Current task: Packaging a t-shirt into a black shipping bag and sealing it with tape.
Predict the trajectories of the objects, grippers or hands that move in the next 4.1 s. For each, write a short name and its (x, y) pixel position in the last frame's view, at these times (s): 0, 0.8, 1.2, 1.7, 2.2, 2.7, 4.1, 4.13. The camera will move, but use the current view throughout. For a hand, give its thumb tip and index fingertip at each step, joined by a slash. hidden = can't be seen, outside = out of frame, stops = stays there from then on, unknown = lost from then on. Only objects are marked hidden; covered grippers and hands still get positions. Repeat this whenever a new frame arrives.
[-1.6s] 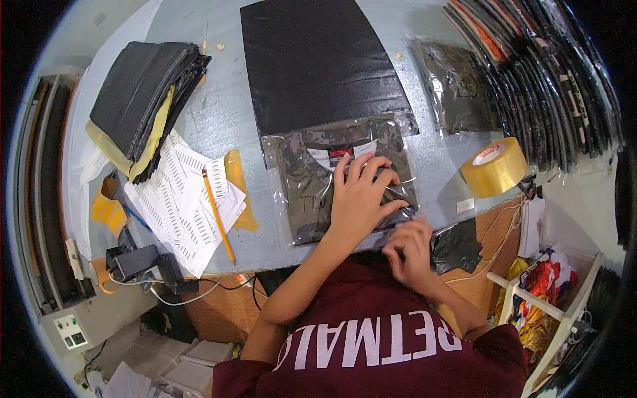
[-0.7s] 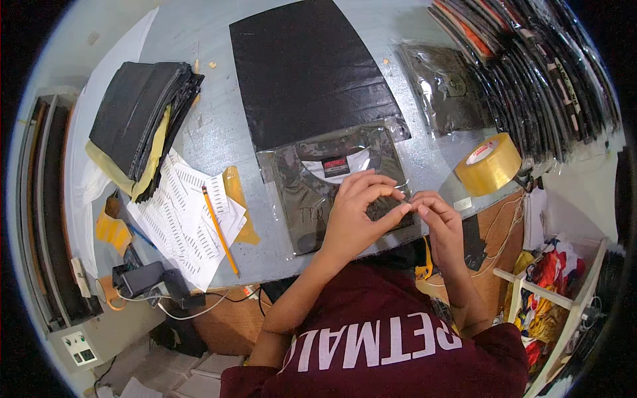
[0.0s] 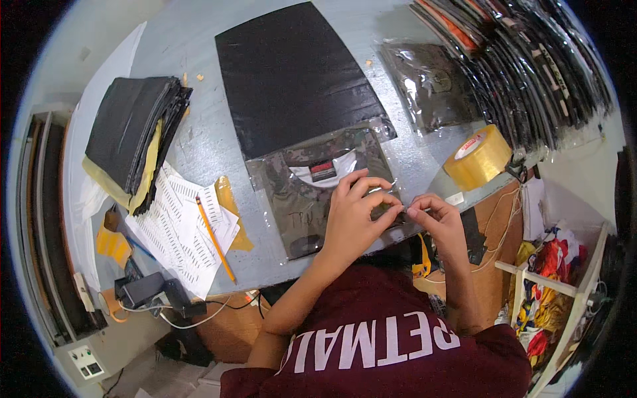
left hand: (395, 211)/(390, 205) (431, 220)/(436, 208) (432, 218)/(439, 204) (428, 223)/(437, 207) (423, 226)/(436, 209) (424, 230)/(437, 212) (423, 218)/(437, 203) (422, 219)/(436, 204)
right hand: (413, 211)/(413, 212) (456, 203)/(459, 195) (456, 202)/(459, 194) (460, 203)/(459, 207) (451, 206)/(452, 208) (445, 207)/(448, 211) (440, 210)/(442, 215) (439, 210)/(441, 215)

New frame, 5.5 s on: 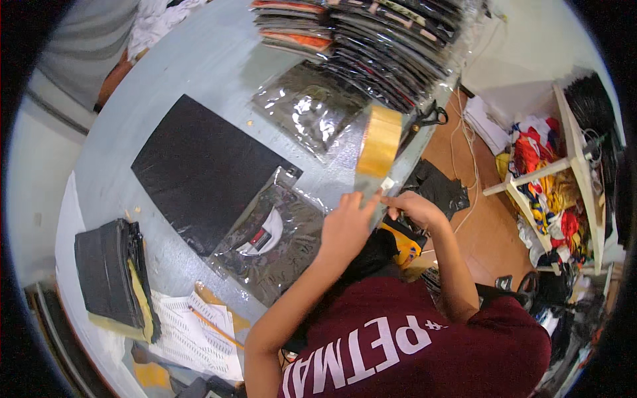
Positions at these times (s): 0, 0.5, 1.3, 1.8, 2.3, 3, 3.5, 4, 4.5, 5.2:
camouflage t-shirt in clear plastic wrap: (277, 242) (277, 242) (277, 242) (277, 242) (277, 242) (284, 248) (280, 269) (225, 305) (233, 307) (285, 268)
left hand: (365, 218)/(369, 198) (364, 216)/(370, 196) (371, 216)/(370, 196) (376, 218)/(376, 201) (287, 217)/(285, 198) (331, 250)/(337, 234) (332, 288)/(319, 268) (310, 335)/(287, 314) (255, 301)/(227, 280) (369, 310)/(367, 274)
right hand: (382, 198)/(392, 219) (384, 201)/(395, 220) (415, 197)/(417, 218) (414, 232)/(415, 234) (333, 223)/(331, 222) (241, 227)/(247, 211) (314, 315)/(303, 314) (256, 354)/(208, 336) (238, 326)/(192, 295) (129, 158)/(119, 175)

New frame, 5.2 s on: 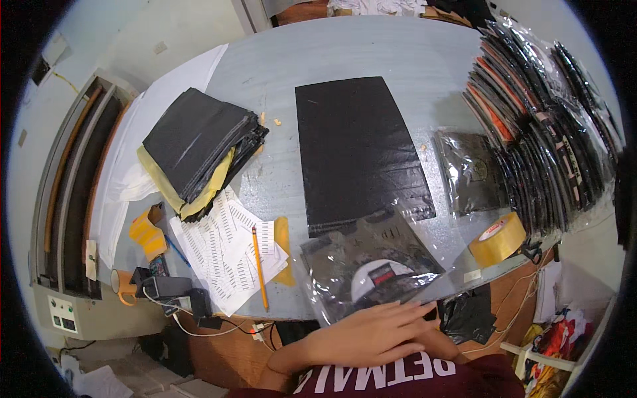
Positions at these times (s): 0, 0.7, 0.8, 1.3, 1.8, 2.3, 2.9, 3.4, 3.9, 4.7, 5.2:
camouflage t-shirt in clear plastic wrap: (370, 271) (372, 283) (372, 282) (393, 250) (393, 245) (383, 238) (379, 233) (375, 219) (374, 219) (381, 283) (378, 274)
black shipping bag: (360, 149) (365, 144) (365, 145) (363, 143) (363, 145) (363, 145) (362, 145) (362, 144) (362, 146) (366, 189) (366, 191)
left hand: (413, 349)/(434, 323) (347, 207)/(366, 192) (345, 205)/(364, 190) (317, 215)/(333, 197) (322, 215)/(329, 199) (314, 212)/(323, 197) (313, 209)/(317, 197) (370, 311)/(385, 307) (376, 249)/(381, 230) (383, 323)/(388, 305) (378, 318)/(374, 315)
right hand: (331, 82)/(306, 83) (410, 270)/(393, 268) (409, 268)/(392, 267) (436, 244)/(418, 237) (424, 240)/(412, 232) (402, 262)/(391, 250) (392, 254)/(383, 242) (391, 236)/(378, 224) (390, 238)/(381, 224) (397, 310)/(386, 296) (397, 287)/(389, 276)

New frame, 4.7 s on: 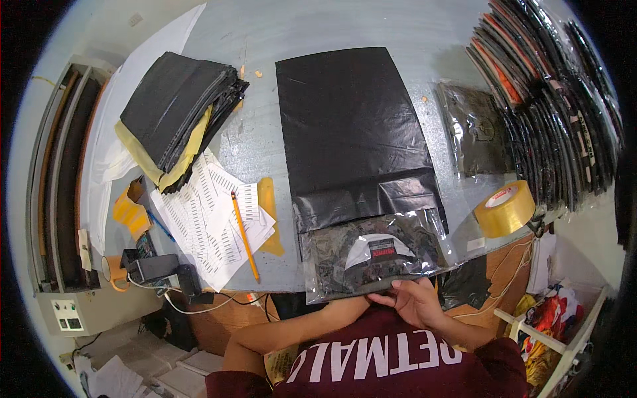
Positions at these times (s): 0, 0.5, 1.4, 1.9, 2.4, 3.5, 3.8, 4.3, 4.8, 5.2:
black shipping bag: (356, 144) (357, 147) (356, 147) (357, 148) (356, 146) (351, 142) (351, 145) (357, 148) (358, 162) (358, 163)
left hand: (379, 291)/(384, 270) (374, 285)/(370, 282) (377, 277)/(376, 241) (377, 276)/(377, 239) (377, 270)/(379, 238) (378, 276)/(367, 251) (305, 184)/(281, 166) (295, 195)/(276, 169) (299, 215)/(277, 185) (264, 80)/(292, 65)
right hand: (395, 281)/(382, 265) (394, 255)/(385, 242) (386, 206)/(377, 198) (385, 165)/(376, 162) (368, 142)/(357, 141) (340, 211)/(332, 208) (398, 211)/(400, 188) (439, 187)/(453, 152) (440, 205)/(448, 171) (428, 72)/(409, 56)

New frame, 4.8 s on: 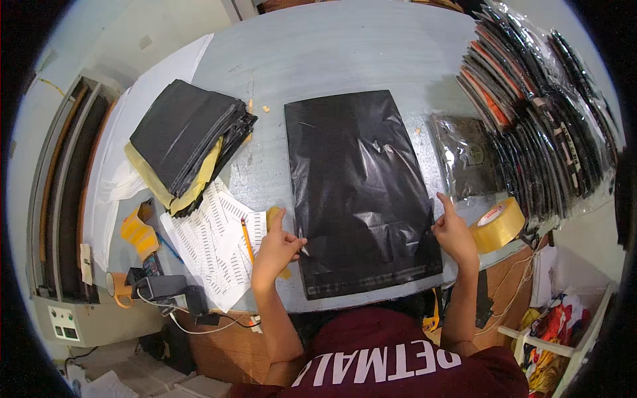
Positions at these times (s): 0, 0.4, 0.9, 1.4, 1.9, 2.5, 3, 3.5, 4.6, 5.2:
black shipping bag: (358, 191) (358, 193) (355, 193) (356, 193) (357, 192) (356, 194) (356, 193) (354, 194) (357, 202) (359, 204)
left hand: (304, 241)/(283, 214) (276, 117)/(299, 104) (302, 113)/(321, 101) (268, 132)/(287, 111) (286, 125)/(312, 105) (286, 120)/(311, 104) (299, 115)/(322, 104) (330, 120)/(327, 107) (324, 279)/(342, 249) (316, 306)/(330, 291)
right hand: (435, 228)/(441, 196) (418, 107)/(402, 93) (387, 103)/(361, 96) (419, 109)/(395, 100) (399, 105)/(368, 98) (397, 100)/(366, 97) (382, 101)/(357, 99) (360, 121)/(359, 105) (411, 266)/(404, 239) (444, 280)/(434, 258)

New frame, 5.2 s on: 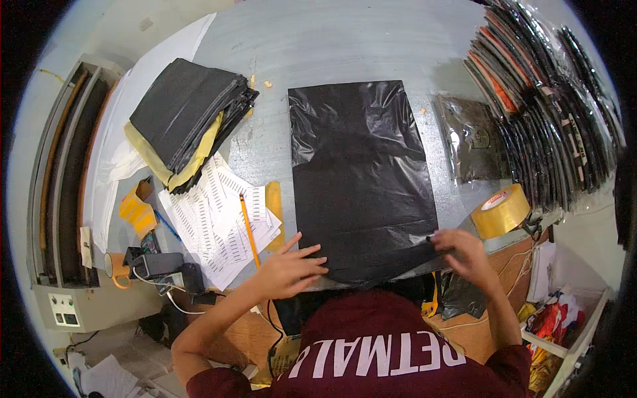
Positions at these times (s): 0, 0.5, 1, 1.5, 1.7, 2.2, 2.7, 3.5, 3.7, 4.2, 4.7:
black shipping bag: (360, 182) (358, 156) stops
left hand: (313, 286)/(328, 271) (301, 175)/(308, 181) (329, 178)/(326, 160) unknown
right hand: (444, 265)/(435, 241) (400, 234)/(402, 206) (393, 234)/(394, 204) (398, 227)/(401, 200) (397, 206)/(397, 180) (387, 197)/(385, 169) (388, 200)/(388, 168) (385, 211)/(393, 173) (386, 212)/(392, 174) (393, 208)/(397, 175) (393, 208)/(398, 174)

